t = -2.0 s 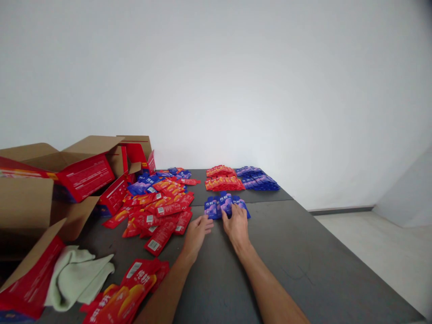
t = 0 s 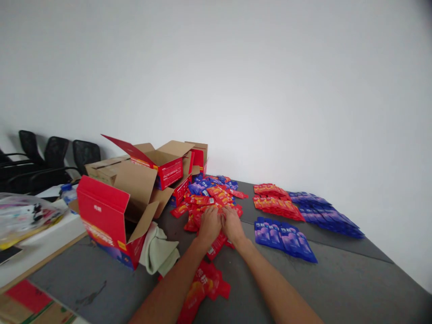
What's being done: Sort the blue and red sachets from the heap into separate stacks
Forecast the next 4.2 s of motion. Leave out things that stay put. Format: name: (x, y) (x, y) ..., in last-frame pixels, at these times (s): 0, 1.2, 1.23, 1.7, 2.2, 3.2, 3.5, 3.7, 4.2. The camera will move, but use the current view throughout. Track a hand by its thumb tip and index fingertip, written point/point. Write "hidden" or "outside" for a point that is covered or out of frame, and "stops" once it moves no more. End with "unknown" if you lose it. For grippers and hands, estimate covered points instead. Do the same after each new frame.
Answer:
blue sachet: hidden hidden hidden (204, 181) (218, 210) (253, 232) (261, 227) (256, 229) (256, 229)
blue sachet: hidden hidden hidden hidden (216, 214) (240, 245) (249, 258) stops
blue sachet: hidden hidden hidden (202, 181) (214, 212) (221, 239) stops
left hand: (218, 216)/(220, 210) (199, 184)/(199, 184) (199, 184)/(199, 184) (198, 183)/(199, 182) (215, 211)/(214, 212) (247, 228)/(248, 234) (258, 231)/(261, 245) (256, 229)/(257, 234) (262, 238)/(256, 237)
right hand: (224, 215)/(219, 210) (206, 190)/(203, 188) (206, 189)/(203, 188) (209, 187)/(206, 182) (228, 221)/(220, 208) (264, 247)/(254, 234) (275, 242)/(268, 231) (270, 244)/(265, 234) (265, 245)/(263, 237)

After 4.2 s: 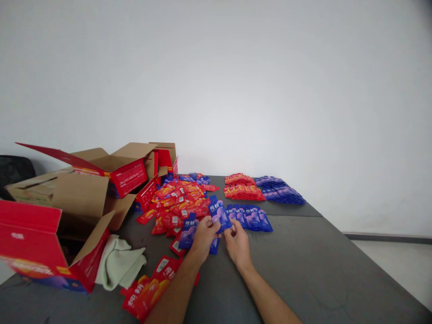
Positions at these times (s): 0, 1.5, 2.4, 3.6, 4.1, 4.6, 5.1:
blue sachet: (219, 216) (228, 228) (227, 219) (231, 217) stops
blue sachet: (213, 243) (213, 243) (213, 243) (215, 233) (214, 232) (212, 226) (217, 220)
left hand: (222, 222)/(219, 223) (227, 237)/(224, 231) (225, 229)/(225, 221) (217, 240)/(211, 230) (216, 242)/(210, 227) (213, 230)/(213, 231) (212, 222)/(215, 223)
right hand: (227, 227)/(226, 221) (235, 221)/(232, 222) (228, 234)/(231, 221) (244, 226)/(250, 218) (242, 226)/(248, 217) (221, 239)/(212, 238) (222, 230)/(223, 230)

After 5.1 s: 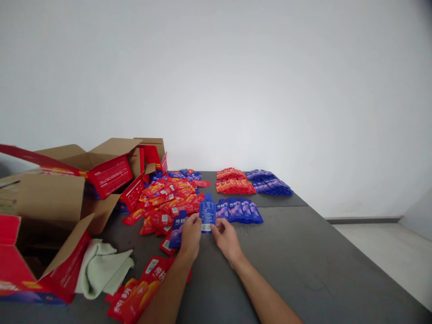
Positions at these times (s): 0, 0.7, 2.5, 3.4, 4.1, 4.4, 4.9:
blue sachet: (208, 215) (216, 222) (214, 222) (215, 214) (221, 212) stops
left hand: (203, 218)/(206, 218) (217, 234)/(216, 227) (210, 219)/(209, 219) (213, 217)/(215, 220) (217, 228)/(220, 218) (215, 233)/(221, 223) (197, 230)/(198, 215)
right hand: (213, 225)/(214, 224) (222, 217)/(221, 225) (211, 231)/(213, 218) (216, 227)/(219, 214) (225, 219)/(233, 211) (226, 219)/(233, 210) (221, 222)/(224, 213)

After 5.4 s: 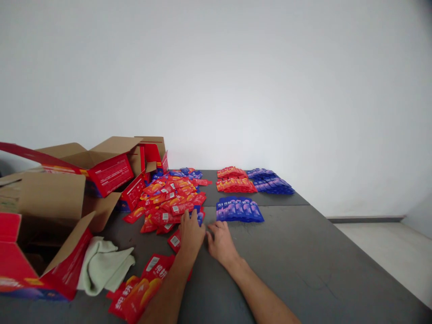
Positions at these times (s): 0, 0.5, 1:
blue sachet: (196, 219) (203, 214) (223, 211)
left hand: (199, 223)/(195, 210) (209, 215)/(199, 205) (225, 221)/(221, 216)
right hand: (209, 233)/(206, 232) (208, 228)/(208, 231) (230, 214)/(230, 210)

